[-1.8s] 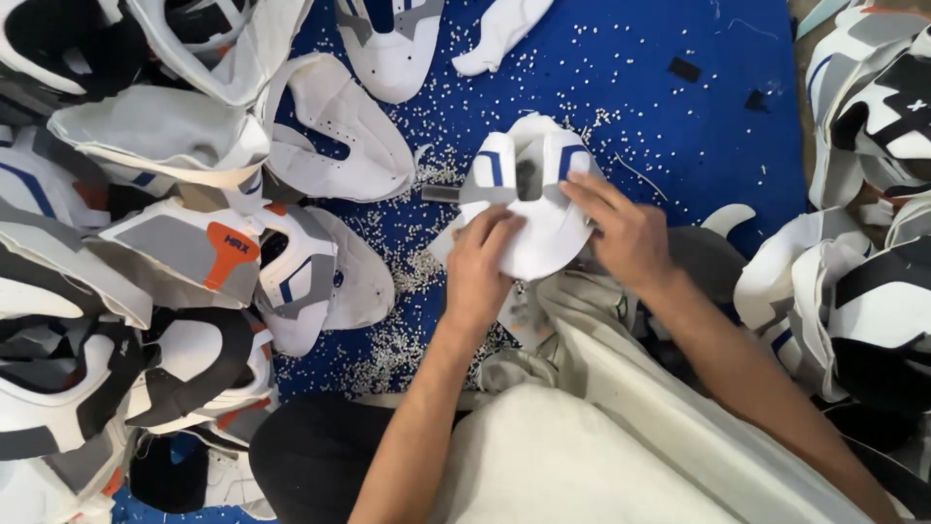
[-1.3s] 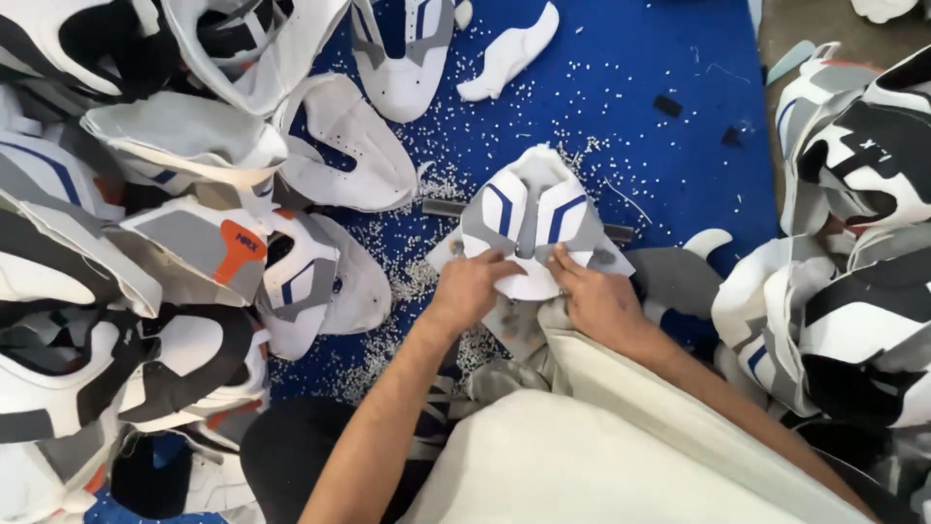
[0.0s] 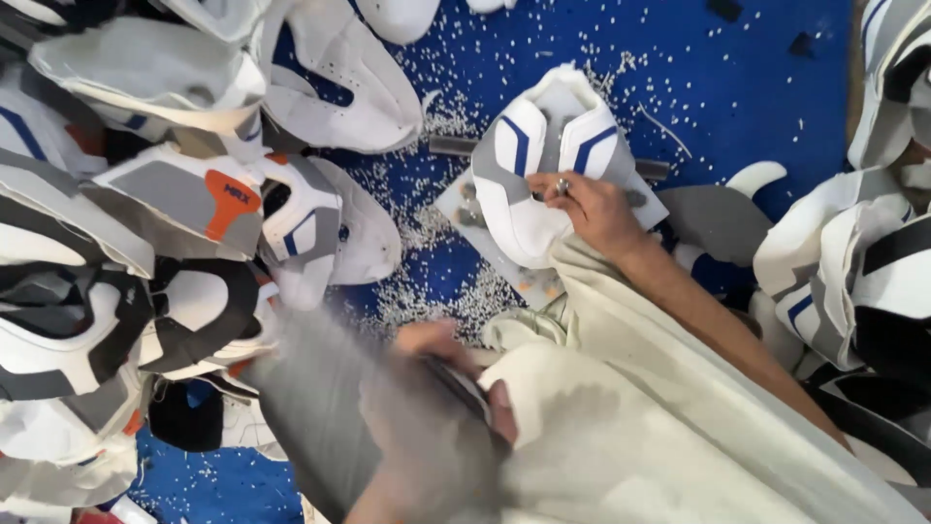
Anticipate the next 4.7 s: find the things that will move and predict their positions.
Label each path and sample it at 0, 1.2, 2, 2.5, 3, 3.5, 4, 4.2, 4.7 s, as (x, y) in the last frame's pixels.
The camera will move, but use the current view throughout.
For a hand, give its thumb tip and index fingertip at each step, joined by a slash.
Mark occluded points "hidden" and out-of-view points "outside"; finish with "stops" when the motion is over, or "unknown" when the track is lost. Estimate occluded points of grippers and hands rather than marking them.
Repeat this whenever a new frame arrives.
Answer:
white shoe upper with blue stripes: (541, 167) (542, 168) (554, 171) (554, 171) (530, 151) (538, 178) (551, 171) (543, 168) (541, 170)
flat metal striking bar with wrapped handle: (364, 429) (472, 335) (505, 243) (512, 239) (535, 214) (462, 259) (369, 438) (428, 418) (364, 466)
thin metal hole punch: (561, 188) (575, 146) (594, 119) (614, 100) (595, 115) (575, 130) (533, 161) (528, 184) (534, 154)
left hand: (505, 370)/(447, 317) (525, 316)/(488, 302) (522, 302)/(492, 286) (524, 298)/(498, 282) (529, 284)/(499, 255) (489, 312)/(462, 306) (488, 376)/(460, 376) (495, 339)/(474, 331) (497, 379)/(432, 358)
right hand: (550, 198)/(546, 186) (569, 143)/(563, 150) (583, 121)/(569, 129) (605, 100)/(596, 112) (575, 127)/(565, 121) (568, 119)/(560, 121) (523, 171)/(517, 172) (521, 191)/(512, 185) (525, 155)/(519, 159)

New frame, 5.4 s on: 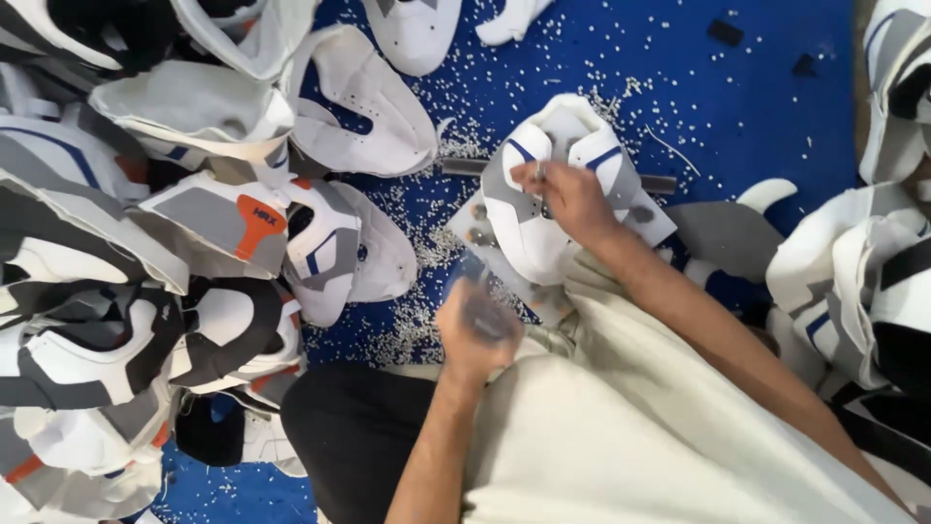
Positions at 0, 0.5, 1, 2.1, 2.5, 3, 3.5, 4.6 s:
white shoe upper with blue stripes: (553, 182) (559, 169) (556, 179) (558, 183) (586, 49) hidden hidden hidden
black and white shoe upper: outside outside outside outside outside (524, 180) (560, 160) (550, 187)
flat metal striking bar with wrapped handle: (486, 313) (502, 254) (495, 267) (452, 351) (452, 351) (452, 351) (452, 351) (468, 297)
thin metal hole punch: (538, 175) (534, 175) (537, 154) (693, 166) (909, 140) hidden hidden (606, 167)
left hand: (503, 315)/(483, 310) (512, 301)/(479, 285) (512, 295)/(481, 276) (468, 268)/(432, 235) (502, 118)/(491, 102) (455, 275)/(433, 237) (525, 139)/(514, 114) (508, 333)/(485, 272)
right hand: (536, 175)/(525, 174) (540, 164)/(525, 161) (534, 149)/(526, 145) (688, 169)/(671, 156) (872, 131)/(879, 104) (629, 277)/(613, 255) (587, 152)/(595, 120) (595, 183)/(585, 165)

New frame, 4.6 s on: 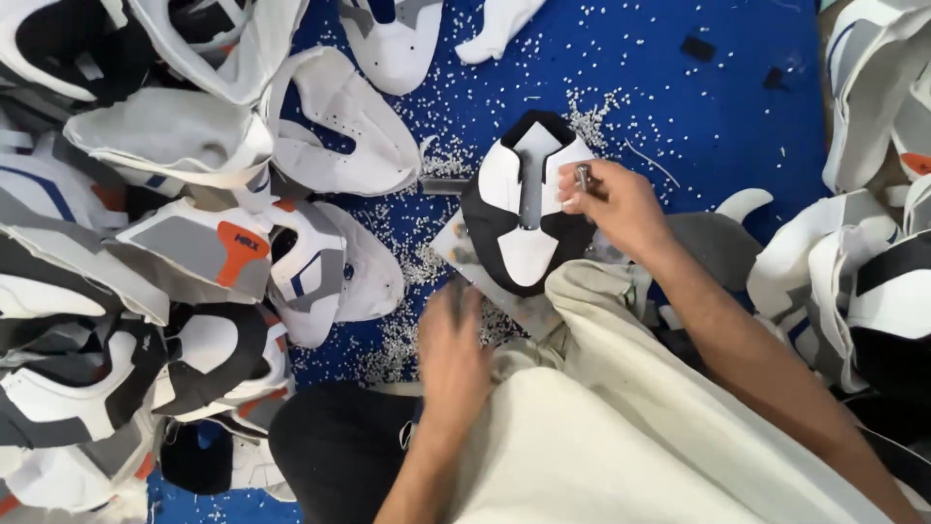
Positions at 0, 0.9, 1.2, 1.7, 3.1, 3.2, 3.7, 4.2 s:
flat metal striking bar with wrapped handle: (454, 313) (375, 477) (495, 279) (473, 336) (451, 363) (454, 375) (424, 447) (436, 280)
thin metal hole punch: (583, 179) (538, 210) (560, 191) (539, 200) (555, 153) (553, 163) (559, 137) (517, 174)
left hand: (495, 347)/(469, 288) (481, 398)/(419, 363) (509, 341)/(479, 321) (497, 335)/(473, 324) (512, 347)/(477, 337) (509, 328)/(481, 321) (500, 338)/(470, 324) (476, 338)/(448, 328)
right hand: (574, 195)/(563, 178) (527, 222)/(517, 206) (555, 183)/(542, 186) (534, 208)/(520, 198) (547, 148)/(544, 151) (541, 171)/(538, 170) (545, 144)/(545, 148) (511, 172)/(508, 171)

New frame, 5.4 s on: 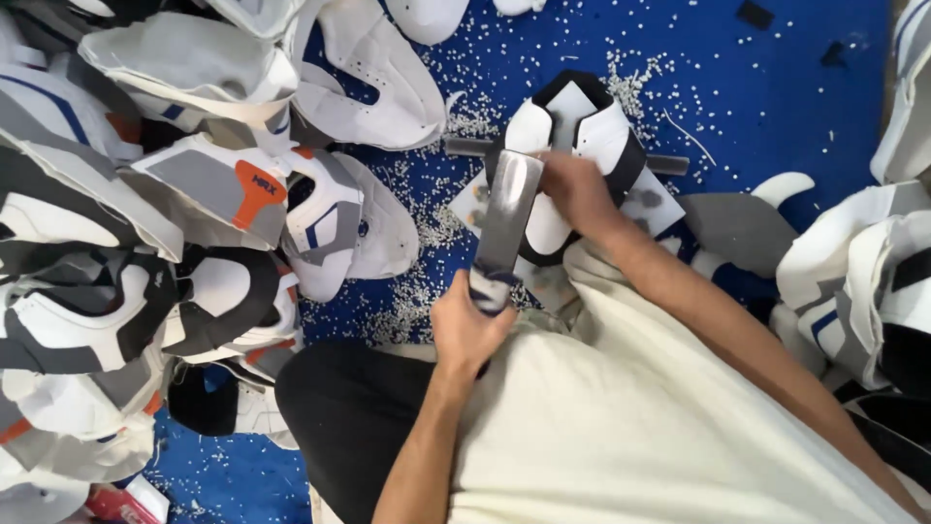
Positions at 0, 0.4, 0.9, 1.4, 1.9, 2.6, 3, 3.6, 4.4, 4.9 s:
white shoe upper with blue stripes: (911, 95) (911, 95) (911, 95) (911, 95) (911, 95) (911, 95) (911, 95) (911, 95) outside (562, 131)
flat metal striking bar with wrapped handle: (502, 240) (492, 252) (508, 230) (507, 218) (471, 278) hidden hidden hidden hidden (441, 346)
thin metal hole punch: hidden (529, 164) (532, 150) (535, 136) (538, 120) hidden hidden hidden hidden hidden
left hand: (509, 309)/(483, 295) (506, 307)/(476, 285) (513, 290)/(484, 273) (511, 284)/(482, 268) (496, 274)/(471, 270) (514, 155)/(482, 155) (423, 161)/(387, 139) (513, 186)/(475, 152) (502, 194)/(473, 170) (505, 188)/(477, 150)
right hand: (538, 172)/(529, 163) (532, 171)/(524, 163) (541, 154)/(530, 147) (539, 145)/(524, 134) (532, 121)/(525, 113) (623, 142)/(632, 121) (658, 177)/(663, 154) (654, 181)/(678, 158) (889, 39)/outside (629, 224)/(588, 194)

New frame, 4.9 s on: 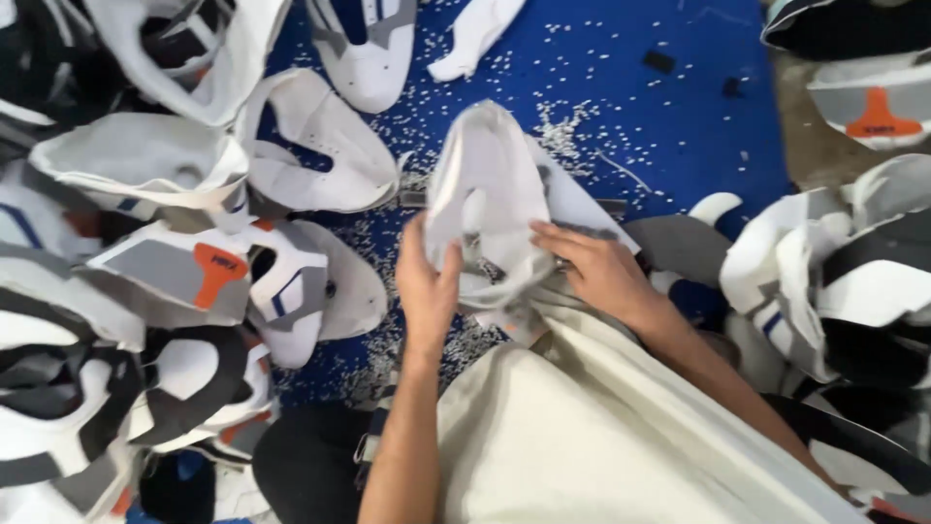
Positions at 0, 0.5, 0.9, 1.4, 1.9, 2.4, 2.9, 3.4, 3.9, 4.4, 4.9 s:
white shoe upper with blue stripes: (487, 204) (535, 260) (549, 289) (562, 284) (558, 160) (530, 208) (525, 205) stops
flat metal striking bar with wrapped handle: (378, 429) (378, 429) (378, 429) (378, 429) (378, 429) (378, 429) (378, 429) (422, 351) (424, 366) (492, 323) (381, 433)
left hand: (457, 244)/(426, 210) (478, 253)/(465, 233) (489, 294)/(491, 261) (566, 350)/(556, 296) (497, 177)/(516, 127) (484, 288)/(512, 258) (500, 303)/(523, 270) (443, 395)/(396, 357) (441, 412)/(402, 366) (506, 360)/(478, 342) (498, 412)/(447, 382)
right hand: (578, 263)/(536, 239) (575, 281)/(547, 244) (574, 305)/(556, 279) (582, 300)/(569, 278) (585, 169)/(590, 115) (577, 265)/(551, 226) (577, 268)/(549, 233) (536, 213)/(535, 210) (527, 226)/(525, 227) (527, 244)/(513, 229) (528, 209)/(523, 217)

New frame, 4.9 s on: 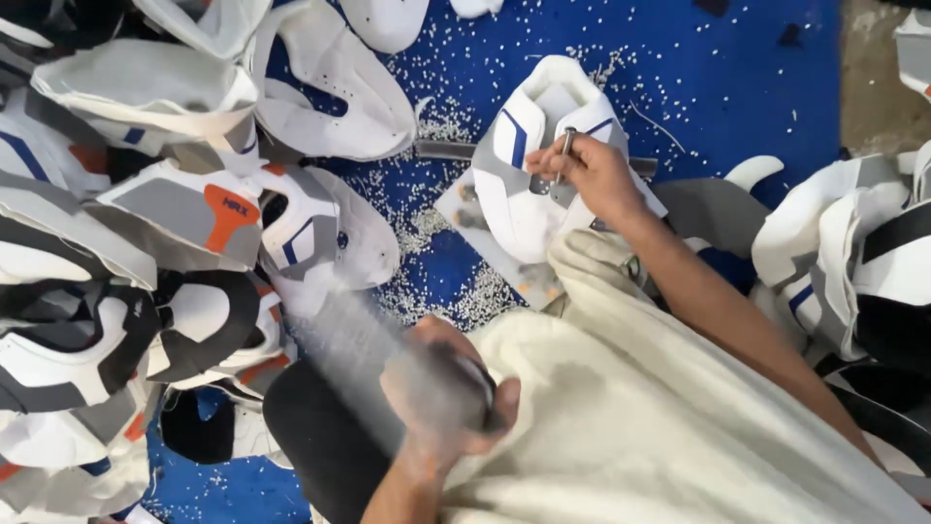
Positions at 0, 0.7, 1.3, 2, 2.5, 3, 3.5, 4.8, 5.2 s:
flat metal striking bar with wrapped handle: (400, 371) (514, 269) (512, 239) (506, 241) (449, 408) (447, 260) (395, 438) (492, 234) (489, 230)
thin metal hole punch: (563, 157) (559, 171) (571, 153) (599, 88) (575, 110) (536, 147) (522, 163) (540, 113) (538, 124)
left hand: (513, 367)/(462, 334) (520, 304)/(490, 279) (523, 294)/(491, 280) (514, 297)/(486, 285) (531, 316)/(490, 295) (486, 321)/(453, 311) (501, 346)/(458, 319) (507, 297)/(472, 287) (500, 287)/(470, 279)
right hand: (553, 162)/(547, 171) (554, 167)/(544, 163) (569, 141)/(555, 133) (596, 85)/(579, 94) (562, 116)/(560, 116) (537, 135)/(528, 140) (521, 170)/(508, 169) (531, 122)/(524, 124) (538, 123)/(520, 114)

